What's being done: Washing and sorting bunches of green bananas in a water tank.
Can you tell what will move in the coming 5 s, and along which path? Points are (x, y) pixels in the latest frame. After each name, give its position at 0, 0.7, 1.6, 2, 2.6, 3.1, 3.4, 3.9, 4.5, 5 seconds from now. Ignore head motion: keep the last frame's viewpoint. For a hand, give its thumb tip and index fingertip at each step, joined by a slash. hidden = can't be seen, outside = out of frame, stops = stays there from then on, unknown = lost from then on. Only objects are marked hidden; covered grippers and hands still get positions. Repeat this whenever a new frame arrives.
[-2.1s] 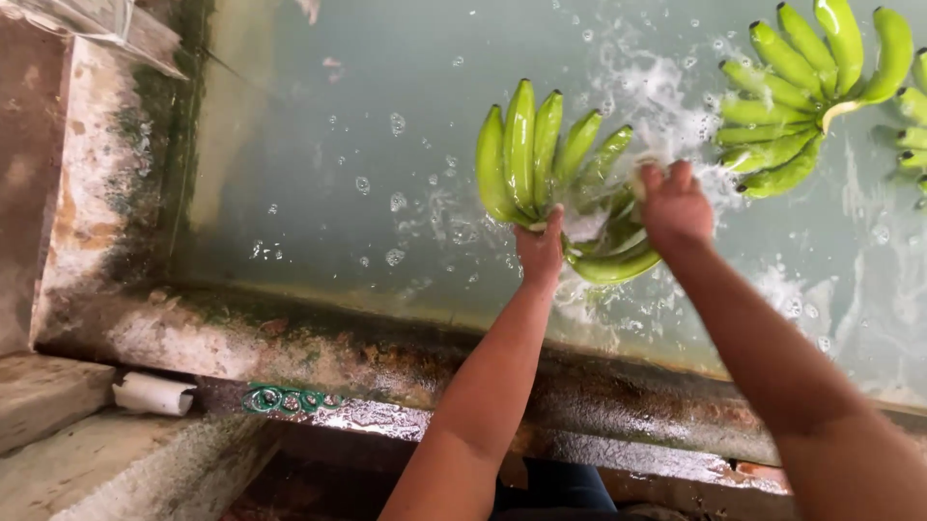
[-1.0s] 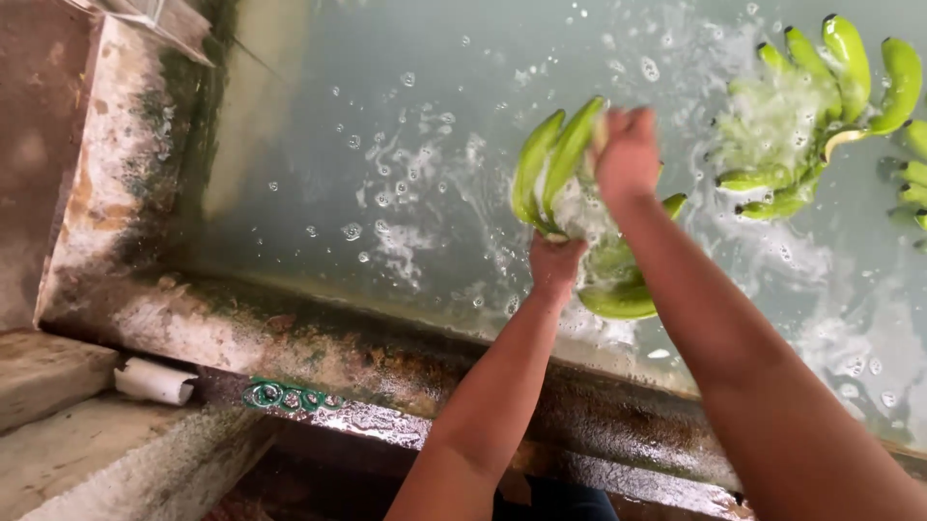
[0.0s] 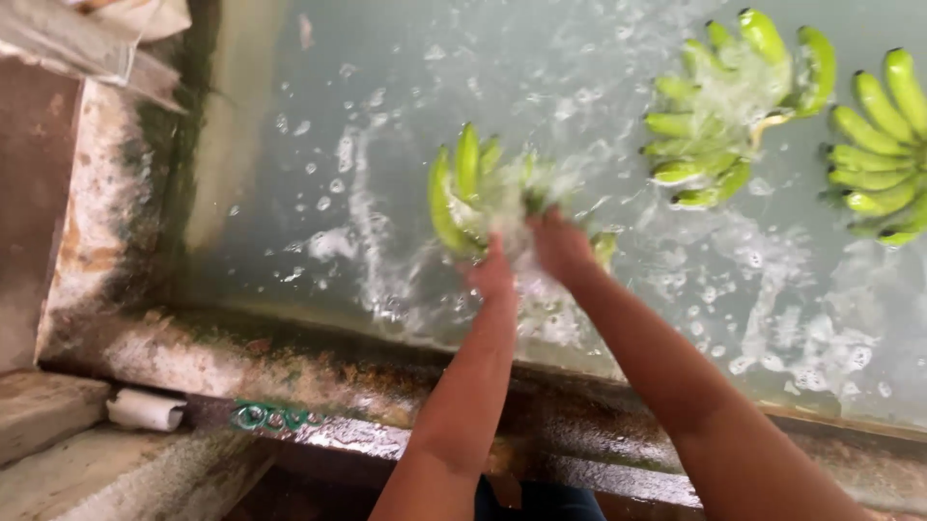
green banana bunch: (500, 203) (540, 216) (530, 218) (517, 215) (519, 216) (524, 198) (509, 203) (524, 196) (533, 213) (508, 205)
yellow sponge: (531, 204) (561, 205) (511, 260) (497, 231) (544, 269) (515, 260) (512, 229) (498, 243) (606, 238) (512, 255)
left hand: (524, 230)/(500, 234) (492, 199)/(516, 194) (493, 252)/(508, 237) (488, 244)/(511, 236) (472, 235)/(501, 229) (487, 222)/(505, 224) (485, 229)/(506, 226) (487, 234)/(502, 221) (459, 227)/(493, 214) (486, 238)/(507, 234)
right hand: (550, 233)/(544, 206) (566, 210)/(583, 187) (514, 253)/(514, 232) (503, 227)/(493, 209) (551, 275)/(542, 254) (536, 259)/(517, 241) (529, 235)/(527, 211) (516, 241)/(501, 227) (619, 242)/(610, 233) (526, 263)/(514, 242)

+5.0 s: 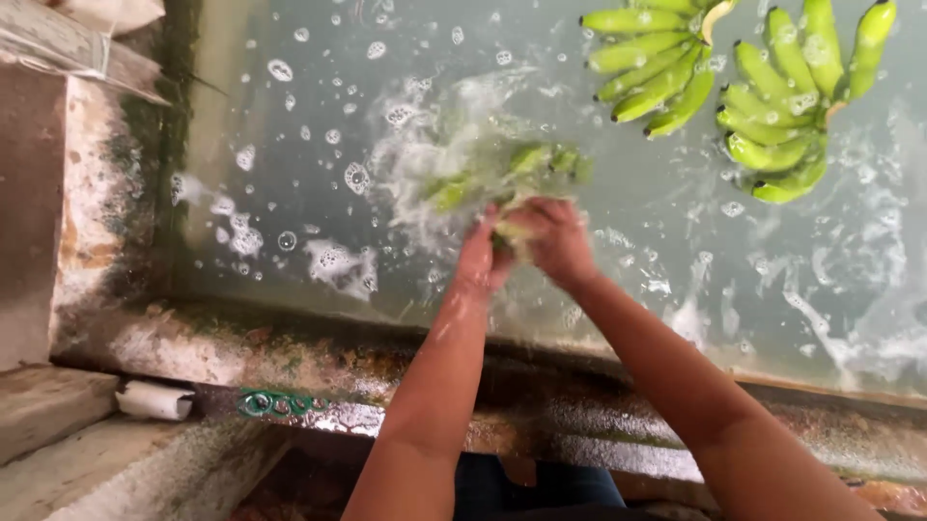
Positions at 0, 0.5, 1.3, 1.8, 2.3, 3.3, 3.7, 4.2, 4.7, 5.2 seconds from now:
green banana bunch: (504, 177) (474, 185) (473, 172) (472, 156) (473, 107) (458, 22) stops
green banana bunch: (659, 51) (659, 51) (659, 51) (659, 51) (659, 51) (704, 46) (580, 167) (616, 187) (590, 195) (657, 205)
yellow sponge: (516, 229) (544, 182) (521, 185) (499, 179) (504, 230) (801, 358) (800, 360) (791, 358) (788, 353) (783, 355)
left hand: (489, 211)/(511, 206) (485, 206)/(499, 197) (469, 206)/(496, 197) (464, 211)/(480, 201) (434, 133)/(455, 119) (596, 178)/(595, 128) (590, 154)/(564, 152) (551, 178)/(567, 162) (498, 208)/(533, 167) (616, 233)/(616, 199)
right hand: (531, 237)/(517, 214) (553, 196)/(538, 177) (535, 201)/(532, 177) (521, 192)/(497, 173) (525, 218)/(512, 200) (810, 363)/(826, 338) (811, 367)/(829, 343) (803, 362)/(821, 340) (799, 355)/(816, 334) (795, 356)/(813, 337)

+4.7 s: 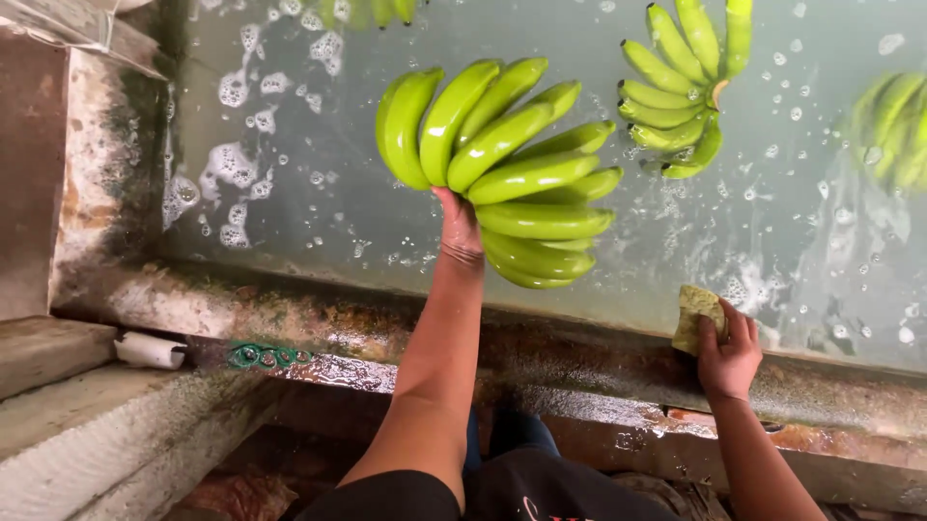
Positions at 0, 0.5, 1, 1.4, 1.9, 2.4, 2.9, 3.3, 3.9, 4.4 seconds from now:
green banana bunch: (500, 166) (547, 173) (495, 197) (507, 184) (547, 174) (486, 153) (402, 75) (361, 17) stops
green banana bunch: (684, 87) (684, 87) (684, 87) (684, 87) (684, 87) (684, 87) (684, 87) (631, 125) (563, 183) (503, 196)
yellow sponge: (698, 317) (694, 319) (700, 316) (509, 114) (477, 155) (612, 239) (768, 336) (762, 343) (737, 338) (653, 202)
left hand: (431, 186)/(467, 151) (534, 205)/(537, 177) (490, 218)/(453, 217) (512, 206)/(499, 205) (522, 205)/(503, 197) (479, 192)/(485, 212) (481, 90)/(470, 86) (642, 152)/(617, 147) (474, 168)/(510, 160) (424, 195)/(454, 176)
right hand: (706, 318)/(721, 299) (703, 320)/(718, 302) (712, 314)/(723, 294) (527, 128)/(528, 96) (513, 129)/(498, 114) (537, 220)/(531, 203) (776, 340)/(787, 322) (770, 348)/(784, 329) (749, 333)/(760, 317) (671, 203)/(668, 190)

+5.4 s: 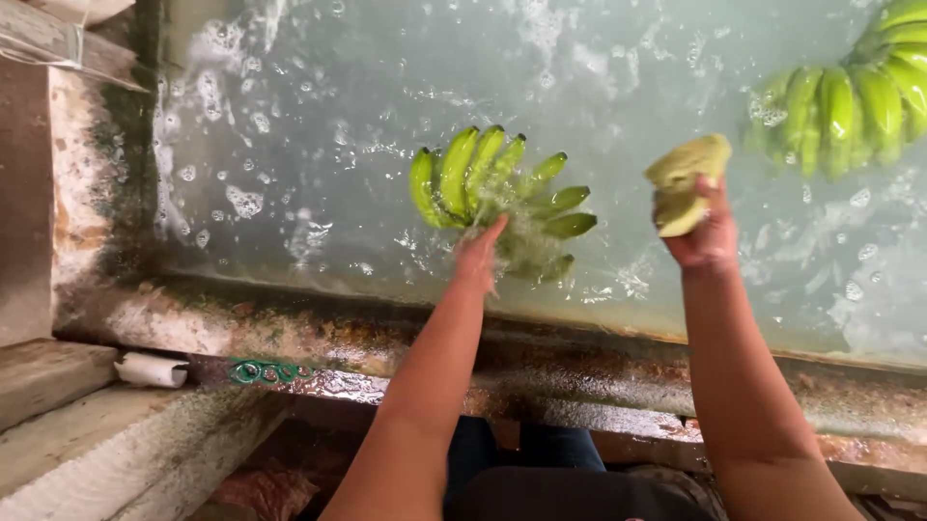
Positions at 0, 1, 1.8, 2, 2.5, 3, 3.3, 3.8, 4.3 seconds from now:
green banana bunch: (500, 200) (487, 167) (488, 165) (472, 180) outside stops
green banana bunch: (847, 101) (847, 101) (847, 101) (847, 101) (847, 101) (847, 101) (759, 110) (751, 142) (616, 183)
yellow sponge: (685, 184) (474, 175) (773, 248) (842, 333) (822, 350) (812, 348) (809, 347) (819, 352) (819, 347)
left hand: (493, 219)/(446, 239) (500, 207)/(496, 200) (480, 197)/(479, 206) (438, 206)/(455, 195) (644, 128)/(625, 118) (719, 145)/(694, 140) (749, 146)/(715, 119) (695, 211)/(708, 186) (589, 259)/(548, 257)
right hand: (703, 181)/(692, 161) (488, 174)/(475, 158) (761, 253)/(759, 228) (850, 328)/(868, 310) (825, 364)/(846, 343) (809, 363)/(833, 340) (806, 363)/(829, 339) (815, 368)/(840, 345) (813, 362)/(838, 343)

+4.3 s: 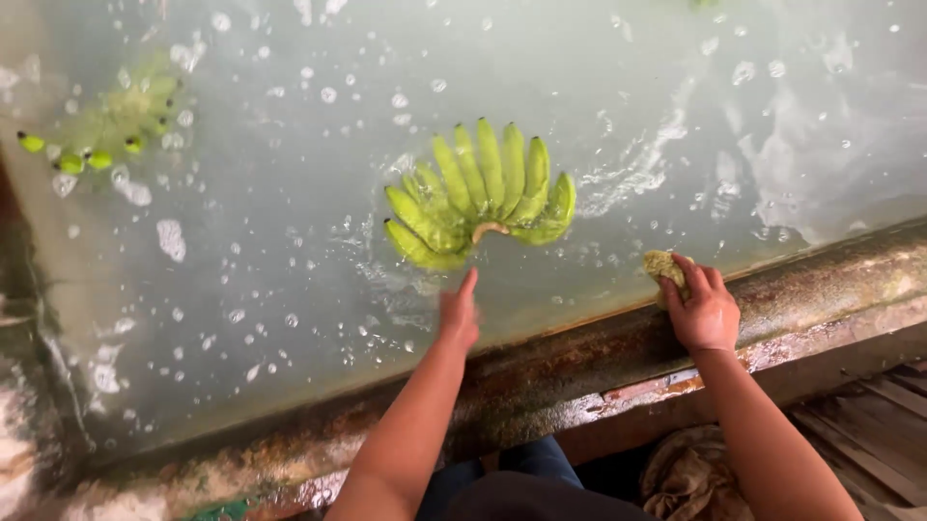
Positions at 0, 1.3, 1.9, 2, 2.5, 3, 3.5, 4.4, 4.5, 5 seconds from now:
green banana bunch: (481, 195) (410, 250) (438, 228) (439, 226) (443, 240) (433, 253) (419, 248) (385, 214) stops
yellow sponge: (663, 269) (474, 216) (466, 128) (394, 149) (386, 202) (534, 181) (420, 203) (381, 193) (387, 237) (435, 268)
left hand: (469, 272)/(447, 282) (403, 259)/(423, 266) (445, 250)/(444, 253) (447, 246)/(447, 251) (443, 263)/(442, 269) (426, 269)/(428, 279) (365, 242)/(377, 227) (368, 244)/(378, 229) (376, 244)/(381, 228) (341, 253)/(366, 234)
right hand: (664, 284)/(675, 259) (469, 245)/(464, 223) (455, 147)/(458, 123) (390, 176)/(377, 153) (379, 218)/(361, 200) (536, 169)/(544, 155) (427, 210)/(419, 191) (380, 207)/(362, 197) (376, 237)/(358, 239) (419, 256)/(408, 262)

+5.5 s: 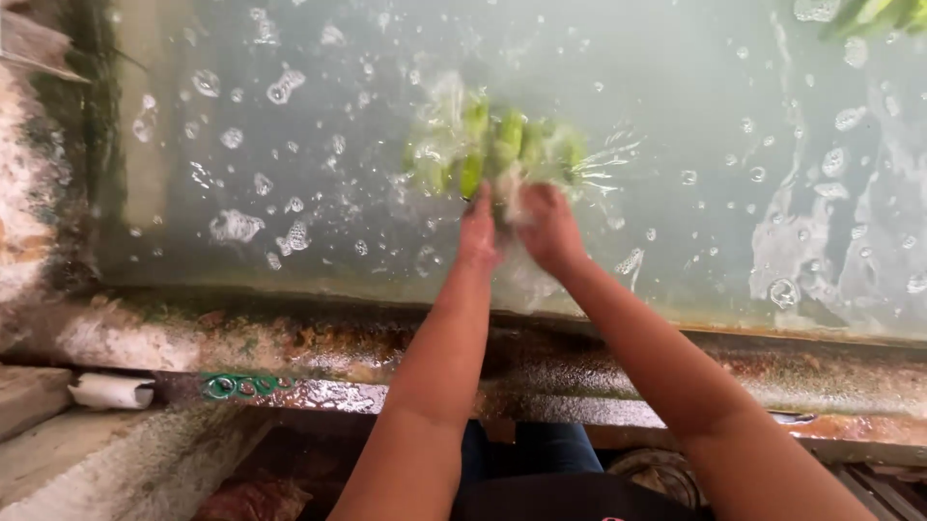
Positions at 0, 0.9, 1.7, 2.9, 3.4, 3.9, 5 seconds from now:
green banana bunch: (492, 152) (452, 161) (467, 158) (492, 159) (492, 159) (480, 151) (451, 150)
yellow sponge: (511, 195) (516, 152) (505, 162) hidden outside stops
left hand: (484, 183)/(495, 186) (445, 188)/(467, 167) (500, 141)/(553, 145) outside (561, 234)/(572, 197) (461, 179)/(463, 166) (403, 131)/(352, 111)
right hand: (529, 221)/(534, 187) (512, 176)/(503, 145) (524, 160)/(521, 149) (657, 283)/(663, 274) (653, 295)/(657, 287) (642, 301)/(646, 294) (760, 368)/(776, 379)

